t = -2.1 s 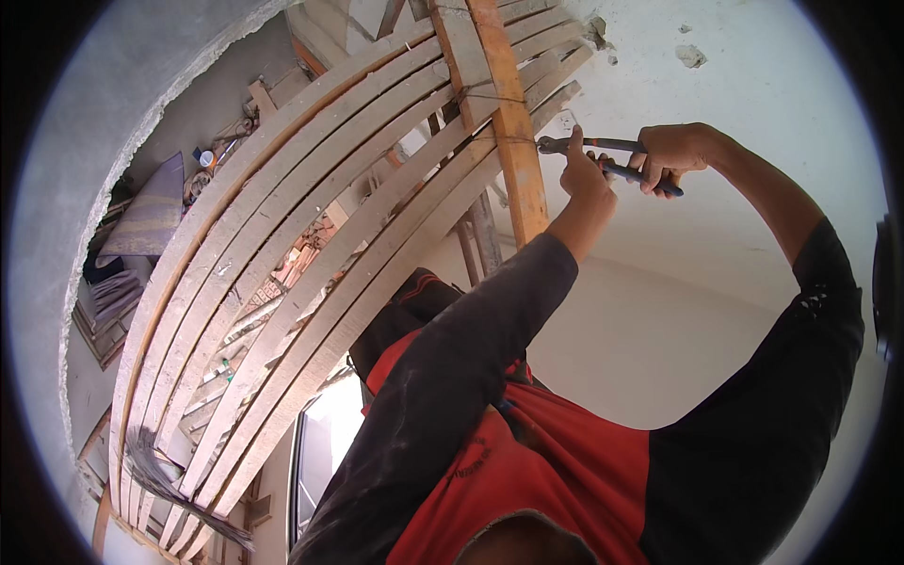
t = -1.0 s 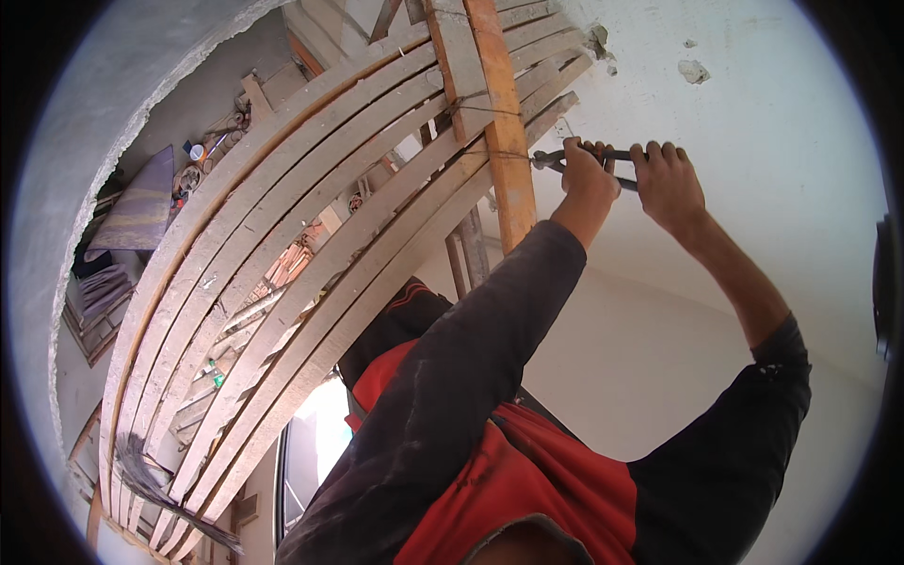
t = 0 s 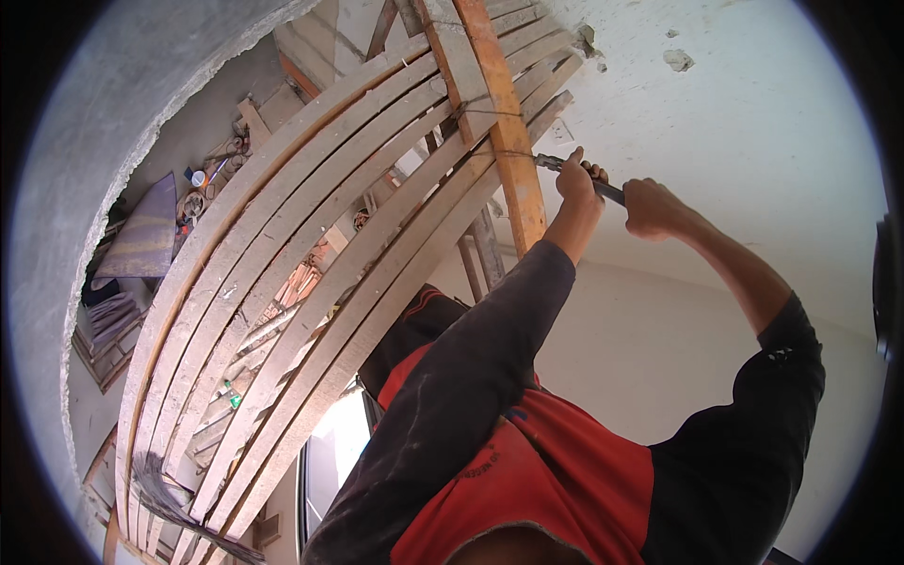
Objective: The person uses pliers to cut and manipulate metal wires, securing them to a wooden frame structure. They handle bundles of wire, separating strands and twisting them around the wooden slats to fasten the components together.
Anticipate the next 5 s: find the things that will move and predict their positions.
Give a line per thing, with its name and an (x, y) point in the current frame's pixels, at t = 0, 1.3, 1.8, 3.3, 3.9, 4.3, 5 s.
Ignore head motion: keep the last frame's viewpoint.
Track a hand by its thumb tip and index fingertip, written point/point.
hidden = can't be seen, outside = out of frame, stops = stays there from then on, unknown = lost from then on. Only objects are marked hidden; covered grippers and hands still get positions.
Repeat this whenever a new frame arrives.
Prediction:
pincer pliers with blue and orange handles: (593, 181) (562, 223) (594, 201) (593, 155) (600, 161) (601, 162) (593, 192)
left hand: (575, 149)/(578, 160) (568, 180)/(563, 202) (576, 152)/(585, 172) (572, 147)/(583, 155) (562, 132)/(570, 144) (569, 140)/(573, 145) (582, 165)/(580, 179)
right hand: (641, 220)/(641, 214) (576, 272)/(578, 278) (629, 232)/(616, 238) (658, 168)/(633, 143) (638, 181)/(641, 164) (638, 204)/(643, 174) (629, 243)/(622, 238)

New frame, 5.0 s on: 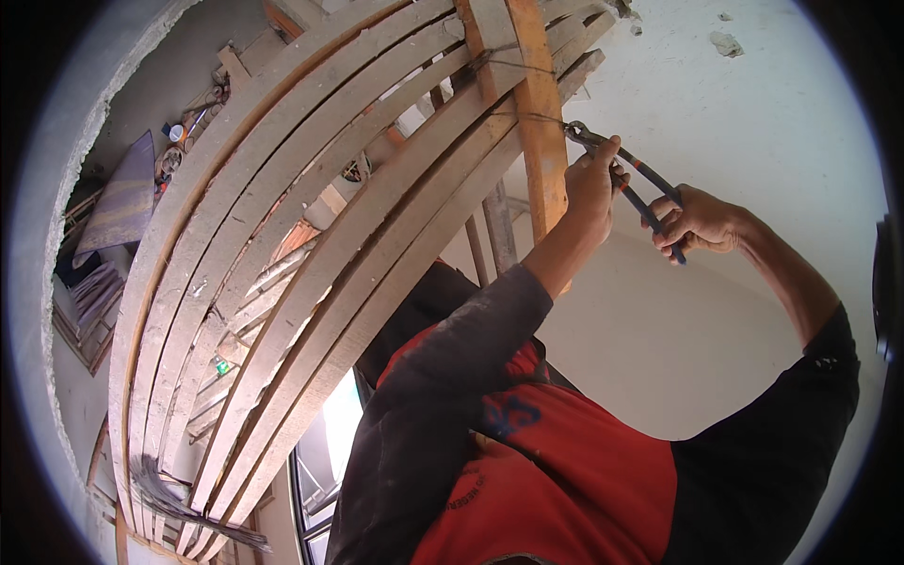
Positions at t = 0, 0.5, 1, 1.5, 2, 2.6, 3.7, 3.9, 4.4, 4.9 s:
pincer pliers with blue and orange handles: (626, 177) (597, 189) (616, 179) (616, 155) (634, 119) (633, 172) (618, 179) (621, 180) (622, 171) (609, 170)
left hand: (615, 142)/(610, 158) (620, 219)/(608, 222) (624, 158)/(622, 163) (642, 141)/(635, 146) (624, 169)/(609, 167) (637, 144)/(634, 158) (632, 154)/(633, 166) (628, 151)/(632, 166) (640, 158)/(624, 171) (623, 176)/(600, 165)
right hand: (661, 243)/(652, 232) (603, 257)/(602, 251) (640, 243)/(638, 235) (677, 203)/(671, 159) (708, 133)/(672, 113) (672, 232)/(650, 219) (657, 215)/(623, 228) (662, 202)/(640, 207) (653, 221)/(637, 187) (640, 232)/(645, 184)

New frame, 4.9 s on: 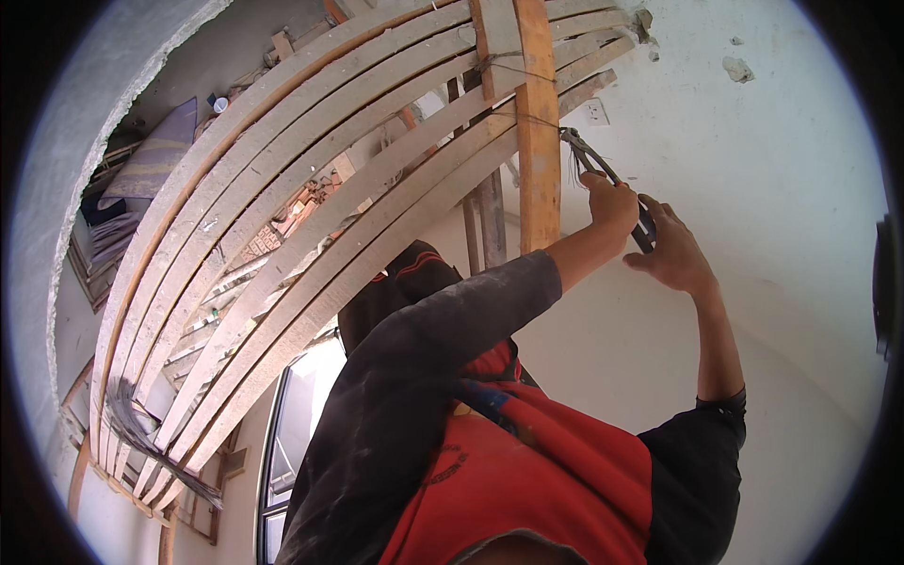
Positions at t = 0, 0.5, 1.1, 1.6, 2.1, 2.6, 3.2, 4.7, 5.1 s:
pincer pliers with blue and orange handles: (607, 181) (610, 190) (612, 191) (594, 191) (599, 194) (603, 191) (611, 192) (579, 225) (581, 220)
left hand: (622, 189)/(602, 177) (605, 224)/(588, 212) (637, 178)/(604, 195) (615, 196)/(593, 201) (632, 200)/(608, 209) (630, 193)/(615, 204) (635, 191)/(629, 204) (394, 253)/(364, 205) (390, 251)/(367, 201)
right hand: (631, 242)/(642, 197) (638, 223)/(608, 227) (638, 230)/(622, 215) (616, 239)/(601, 223) (617, 244)/(608, 225) (624, 256)/(646, 207) (640, 227)/(629, 243) (556, 257)/(560, 235) (560, 253)/(561, 235)

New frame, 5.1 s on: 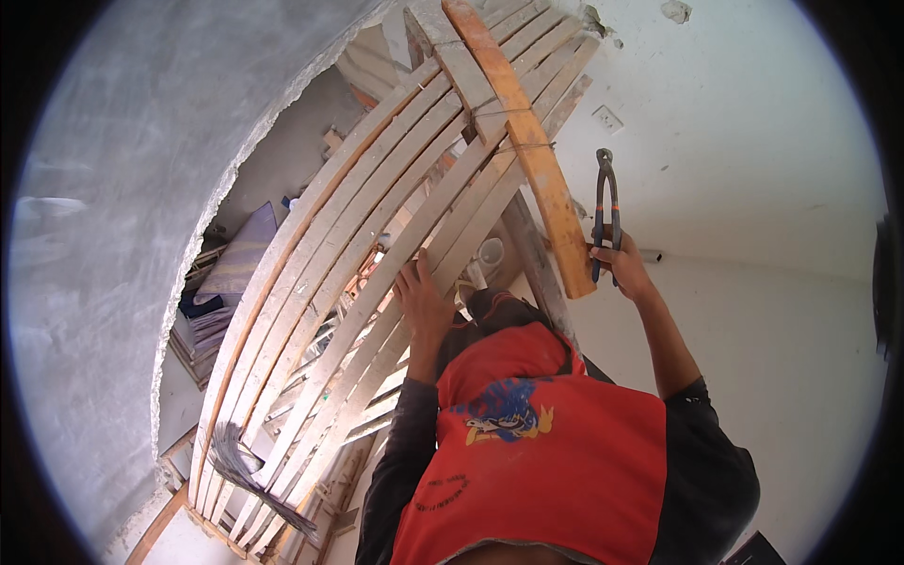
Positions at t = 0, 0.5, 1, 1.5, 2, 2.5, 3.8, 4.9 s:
pincer pliers with blue and orange handles: (606, 215) (587, 176) (422, 215) (398, 322) (373, 324) (324, 410) (262, 469) (264, 464)
left hand: (453, 288)/(421, 250) (461, 278)/(437, 244) (441, 307)/(423, 288) (402, 435)/(399, 435) (498, 405)/(509, 401) (487, 425)/(488, 426) (420, 521)/(428, 524) (284, 494)/(271, 493)
right hand: (596, 250)/(595, 235) (599, 223)/(594, 193) (461, 245)/(447, 211) (438, 312)/(405, 304) (411, 320)/(384, 308) (352, 410)/(337, 402) (284, 474)/(275, 465) (289, 477)/(272, 463)

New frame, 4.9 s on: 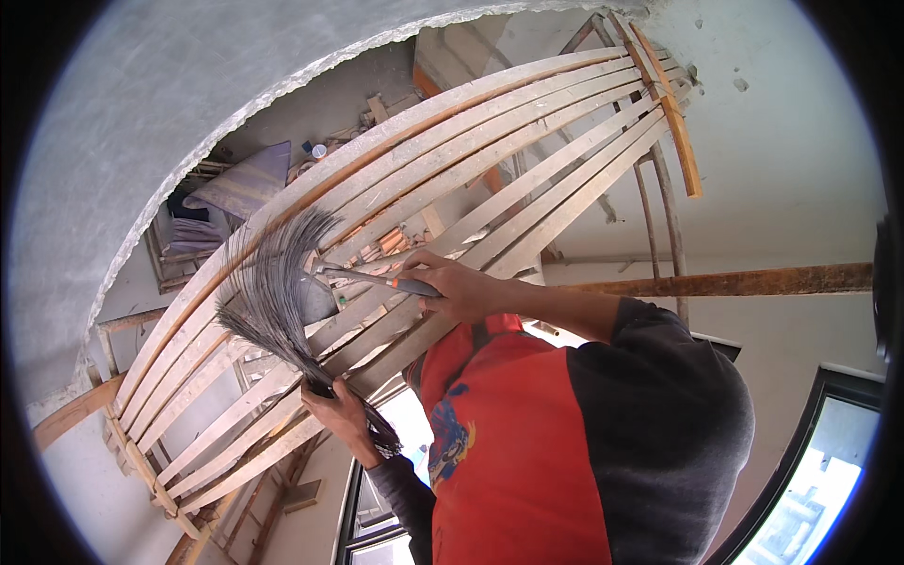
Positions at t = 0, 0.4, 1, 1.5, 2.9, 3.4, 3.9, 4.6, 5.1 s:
pincer pliers with blue and orange handles: (384, 280) (376, 220) (320, 188) (328, 190) stops
large bundle of dark tie wire: (294, 346) (277, 382) (330, 517) (387, 518) (364, 489) (355, 494) (294, 404) (257, 459) (323, 516)
cement-covered wooden plastering board: (311, 299) (311, 299) (311, 299) (311, 299) (473, 103) (438, 114) (418, 169) stops
left hand: (335, 382)/(304, 381) (331, 415)/(305, 406) (389, 509)/(374, 505) (430, 505)/(422, 503) (411, 487)/(404, 482) (403, 488)/(390, 487) (365, 418)/(315, 420) (300, 449)/(277, 452) (308, 527)/(294, 513)
right hand: (422, 308)/(399, 281) (414, 251)/(395, 226) (358, 192)/(335, 164) (315, 256)/(296, 218) (497, 94)/(507, 90) (428, 115)/(432, 123) (331, 413)/(293, 392) (265, 478)/(245, 465) (362, 475)/(349, 482)

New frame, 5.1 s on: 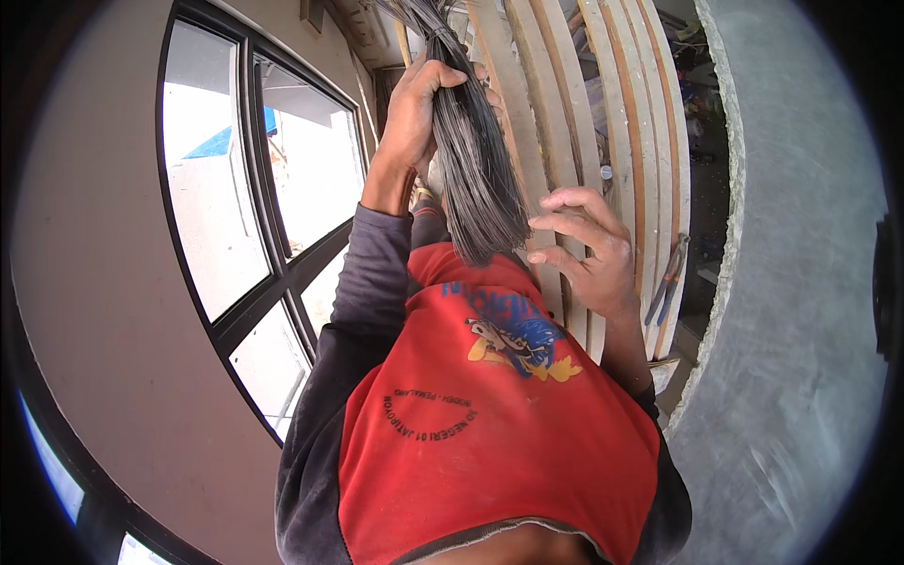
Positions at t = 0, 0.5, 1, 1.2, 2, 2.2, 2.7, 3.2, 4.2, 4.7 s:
large bundle of dark tie wire: (455, 106) (457, 122) (466, 133) (463, 130) (459, 133) (457, 132) (451, 135) (439, 124) (350, 98) (379, 101)
few thin wire strands: hidden hidden (514, 219) (511, 217) (512, 220) (509, 220) (496, 220) (515, 227) (751, 351) (820, 210)
left hand: (452, 71)/(473, 60) (438, 66)/(483, 76) (449, 72)/(490, 85) (445, 69)/(485, 81) (442, 73)/(482, 85) (439, 73)/(476, 84) (437, 78)/(469, 88) (418, 79)/(452, 85) (342, 80)/(363, 81) (351, 71)/(386, 72)
right hand: (539, 248)/(539, 225) (544, 230)/(551, 223) (541, 262)/(547, 249) (542, 253)/(542, 243) (531, 263)/(543, 254) (530, 260)/(534, 249) (520, 259)/(523, 251) (548, 274)/(551, 273) (819, 432)/(809, 431) (844, 304)/(835, 311)

